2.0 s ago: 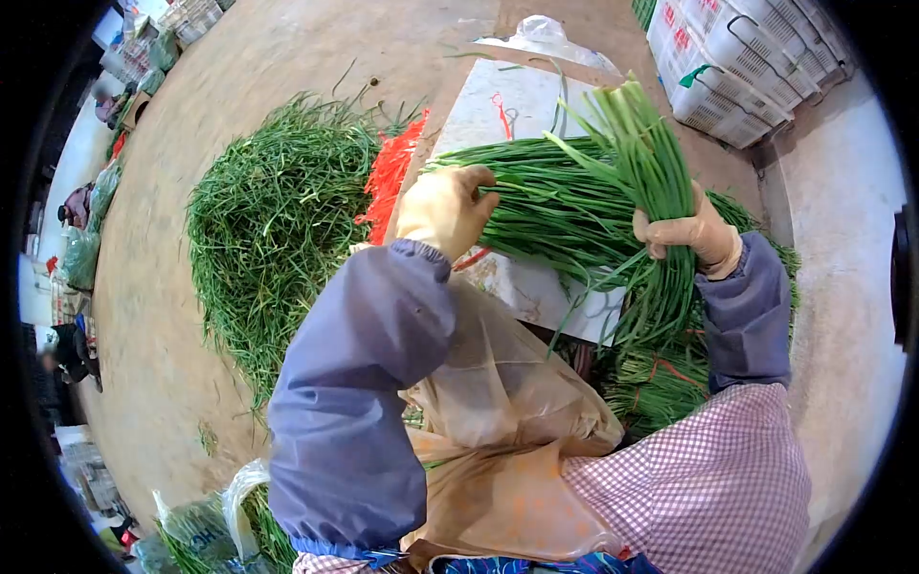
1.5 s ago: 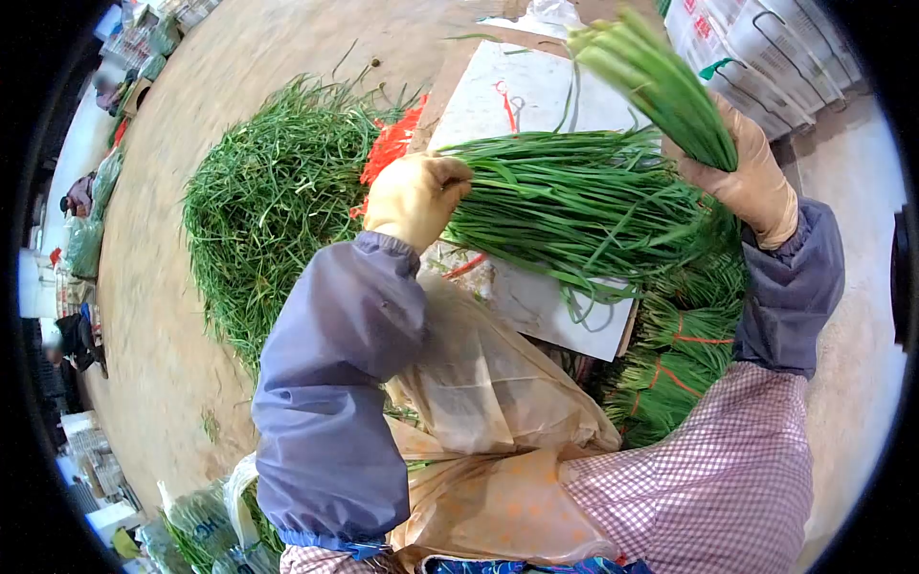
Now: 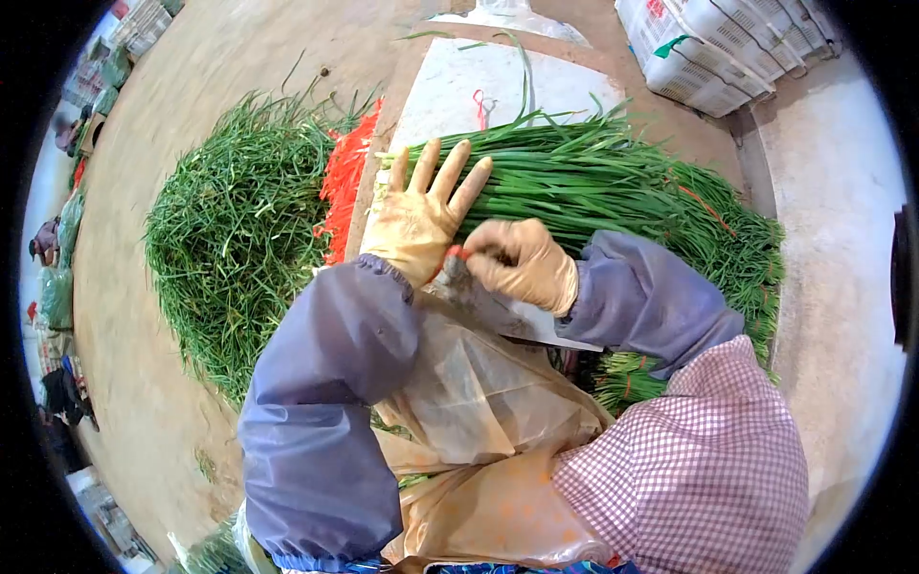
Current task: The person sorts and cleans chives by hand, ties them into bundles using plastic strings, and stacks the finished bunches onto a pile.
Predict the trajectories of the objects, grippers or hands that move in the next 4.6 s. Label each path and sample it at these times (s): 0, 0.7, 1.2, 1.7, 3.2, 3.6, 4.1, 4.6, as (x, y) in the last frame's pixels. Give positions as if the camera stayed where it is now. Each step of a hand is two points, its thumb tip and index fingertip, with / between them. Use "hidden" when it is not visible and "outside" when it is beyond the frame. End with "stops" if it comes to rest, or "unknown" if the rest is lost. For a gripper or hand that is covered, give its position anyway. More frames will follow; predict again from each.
large bundle of cleaned chives: (538, 194) (530, 198) (507, 244) (554, 267) (552, 276) (536, 305) (455, 363) (455, 363)
red plastic string: (457, 253) (475, 238) (473, 259) (557, 139) (517, 202) (554, 240) (490, 289) (490, 289)
left hand: (453, 218)/(483, 157) (464, 223)/(497, 186) (447, 258)/(478, 232) (526, 226)/(520, 212) (529, 229)/(509, 228) (536, 282)/(522, 283) (329, 534)/(302, 512) (282, 527)/(252, 534)
right hand: (468, 261)/(469, 257) (473, 103)/(475, 99) (494, 179)/(502, 178) (530, 127)/(533, 126) (529, 170)/(518, 175) (510, 180)/(506, 187) (374, 132)/(361, 112) (269, 539)/(270, 536)

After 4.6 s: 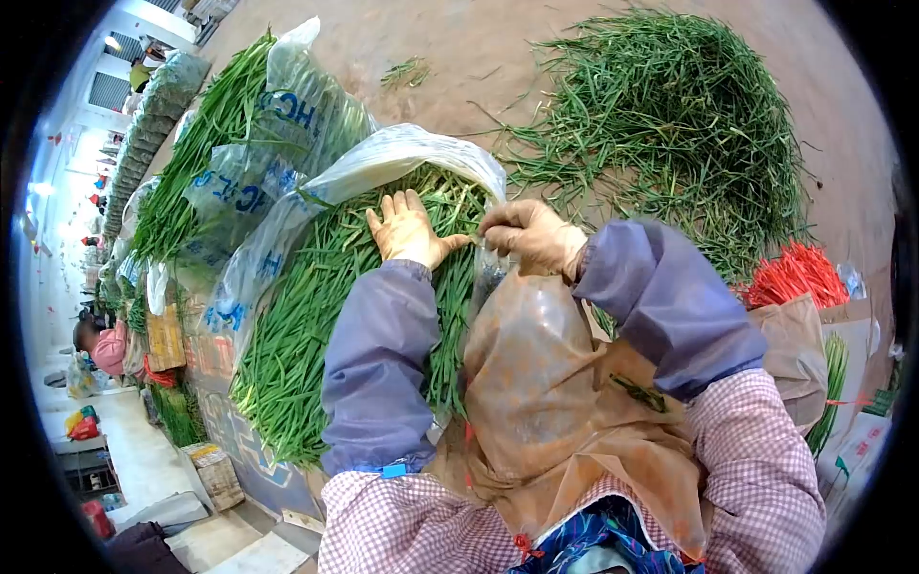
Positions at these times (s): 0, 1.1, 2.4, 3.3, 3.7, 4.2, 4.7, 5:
bunch of chives with wilted leaves: hidden (440, 235) (402, 249) (447, 270) (666, 83) (597, 461) (611, 425) (612, 417)
left hand: (460, 240)/(408, 191) (450, 240)/(427, 219) (410, 230)/(389, 194) (464, 256)/(483, 252) (464, 286)/(472, 269) (703, 487)/(653, 239) (607, 440)/(619, 377) (631, 430)/(625, 387)
right hand: (484, 239)/(476, 235) (504, 218)/(497, 211) (420, 222)/(418, 155) (458, 178)/(464, 159) (761, 21)/(765, 6) (790, 284)/(748, 170) (690, 298)/(643, 280) (643, 317)/(620, 312)

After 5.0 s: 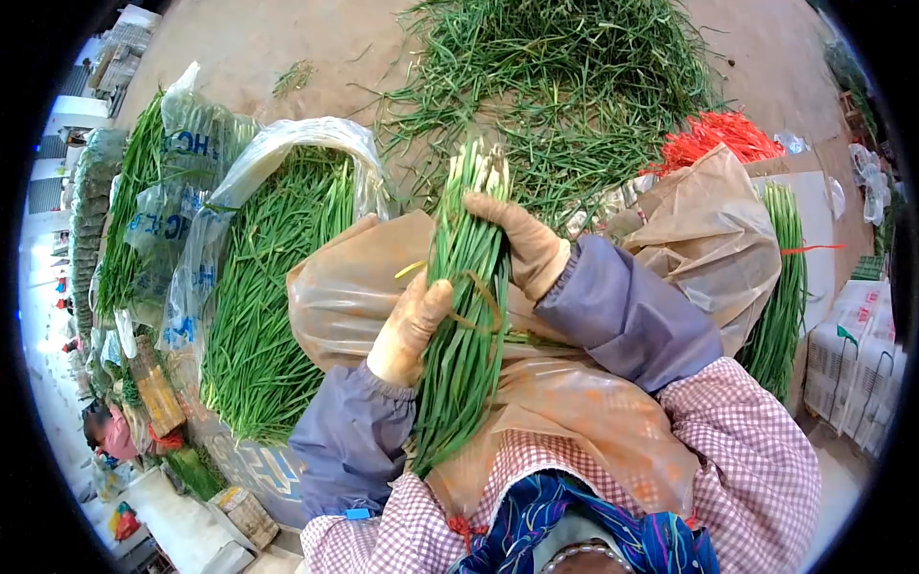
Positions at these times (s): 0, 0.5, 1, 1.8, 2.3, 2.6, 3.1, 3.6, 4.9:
bunch of chives with wilted leaves: (467, 298) (477, 275) (447, 253) (383, 284) (386, 303) (404, 297) (406, 300) (414, 297) (432, 306)
left hand: (440, 289)/(475, 267) (499, 361)/(483, 289) (464, 340)/(450, 294) (393, 391)/(367, 305) (393, 402)/(372, 322) (390, 412)/(369, 334) (409, 400)/(382, 336) (405, 406)/(382, 344) (406, 396)/(393, 353)
right hand: (474, 197)/(454, 201) (496, 166)/(491, 169) (512, 157)/(489, 174) (548, 173)/(519, 180) (391, 318)/(363, 298) (467, 116)/(455, 129) (414, 270)/(418, 260) (641, 56)/(630, 56) (571, 125)/(575, 113)

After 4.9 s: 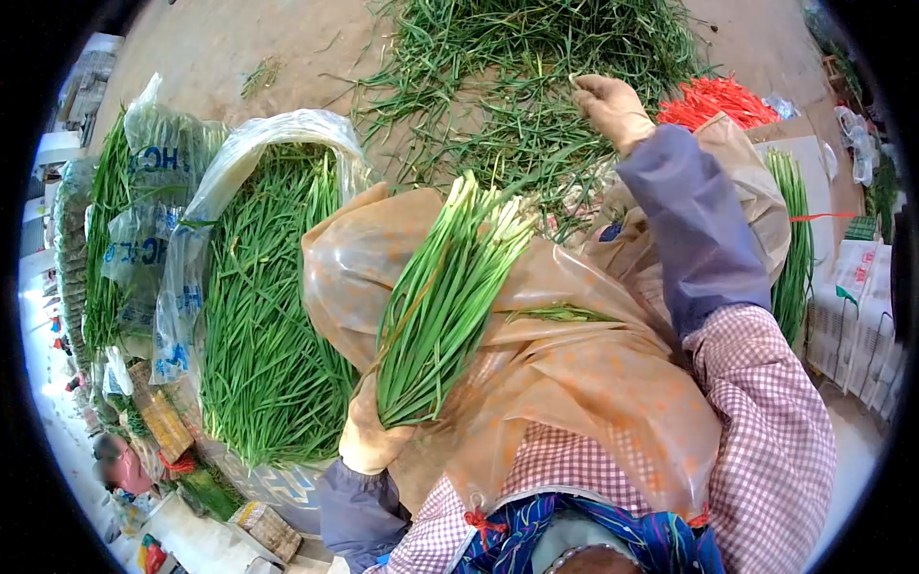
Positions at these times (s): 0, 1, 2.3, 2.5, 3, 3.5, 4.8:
bunch of chives with wilted leaves: (441, 304) (445, 304) (442, 316) (435, 336) (440, 350) (447, 334) (450, 329)
left hand: (423, 405)/(404, 360) (431, 406)/(403, 360) (427, 413)/(397, 352) (422, 411)/(395, 349) (422, 419)/(392, 353) (428, 429)/(386, 349) (442, 419)/(400, 354)
right hand: (569, 96)/(571, 83) (597, 97)/(594, 97) (563, 113)/(565, 80) (442, 298)/(430, 273) (420, 336)/(409, 311) (578, 12)/(552, 32) (454, 281)/(441, 241)

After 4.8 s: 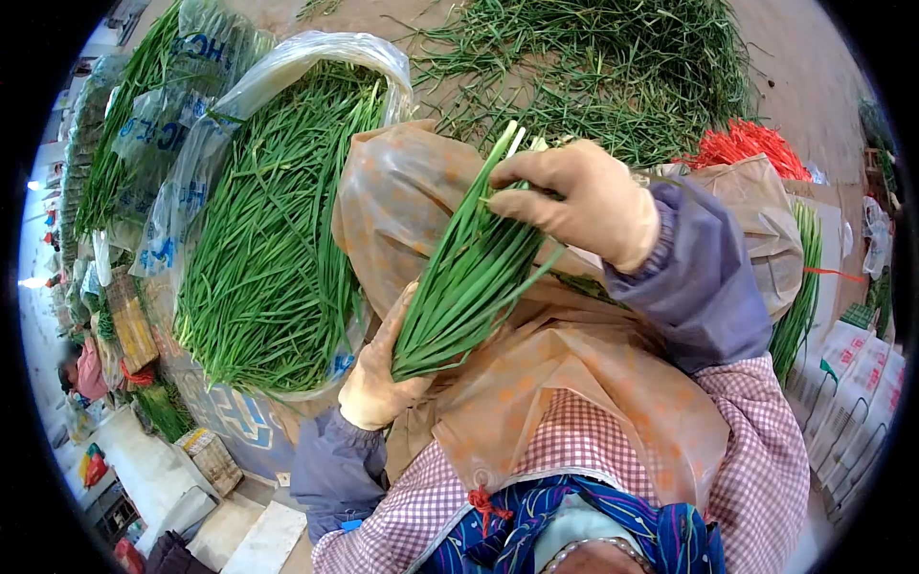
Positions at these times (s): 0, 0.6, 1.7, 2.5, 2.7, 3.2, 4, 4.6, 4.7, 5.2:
bunch of chives with wilted leaves: (471, 273) (468, 284) (464, 270) (468, 265) (453, 265) (447, 255) (451, 254) (457, 248) stops
left hand: (438, 366)/(412, 286) (435, 369)/(403, 290) (426, 374)/(420, 331) (435, 374)/(427, 332) (424, 382)/(422, 347) (427, 390)/(434, 374) (435, 388)/(441, 373) (438, 384)/(444, 370) (442, 386)/(447, 370) (432, 388)/(442, 371)
right hand: (502, 214)/(495, 172) (536, 255)/(547, 259) (696, 98)/(688, 98) (562, 171)/(559, 167) (579, 128)/(567, 140) (616, 141)/(616, 117) (538, 190)/(549, 162) (631, 145)/(629, 116) (535, 218)/(539, 168) (625, 116)/(607, 105)

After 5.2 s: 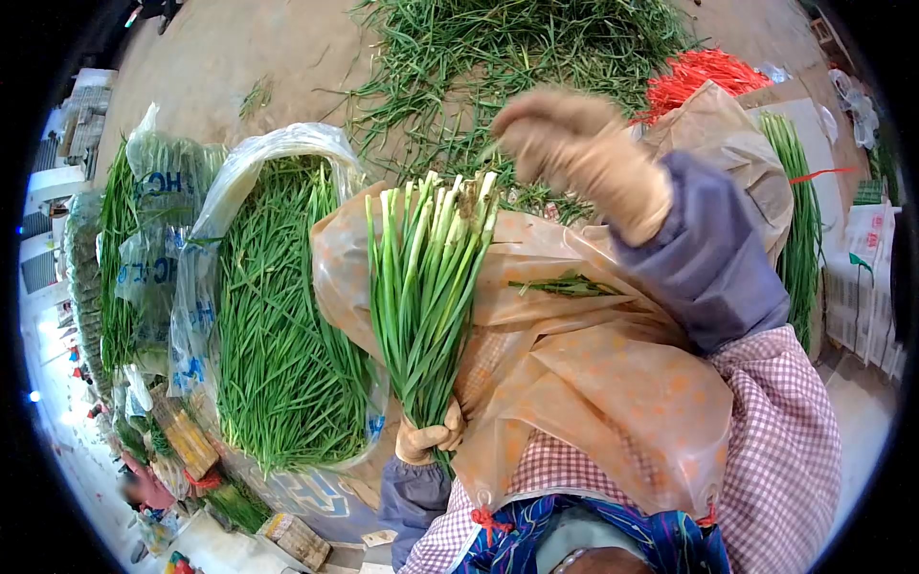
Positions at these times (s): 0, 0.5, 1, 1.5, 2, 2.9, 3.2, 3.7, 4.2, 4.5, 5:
left hand: (442, 432)/(450, 413) (446, 430)/(453, 416) (451, 429)/(455, 413) (447, 434)/(452, 406) (444, 432)/(449, 408) (433, 434)/(444, 381) (439, 433)/(449, 401) (440, 429)/(447, 416) (433, 432)/(444, 378) unknown
right hand: (502, 138)/(492, 128) (561, 70)/(558, 79) (457, 226)/(455, 217) (639, 54)/(606, 52) (480, 228)/(476, 242) (497, 278)/(490, 265) (567, 164)/(551, 186) (461, 200)/(456, 200) (618, 69)/(605, 65) (484, 259)/(470, 249) (485, 242)/(473, 241)

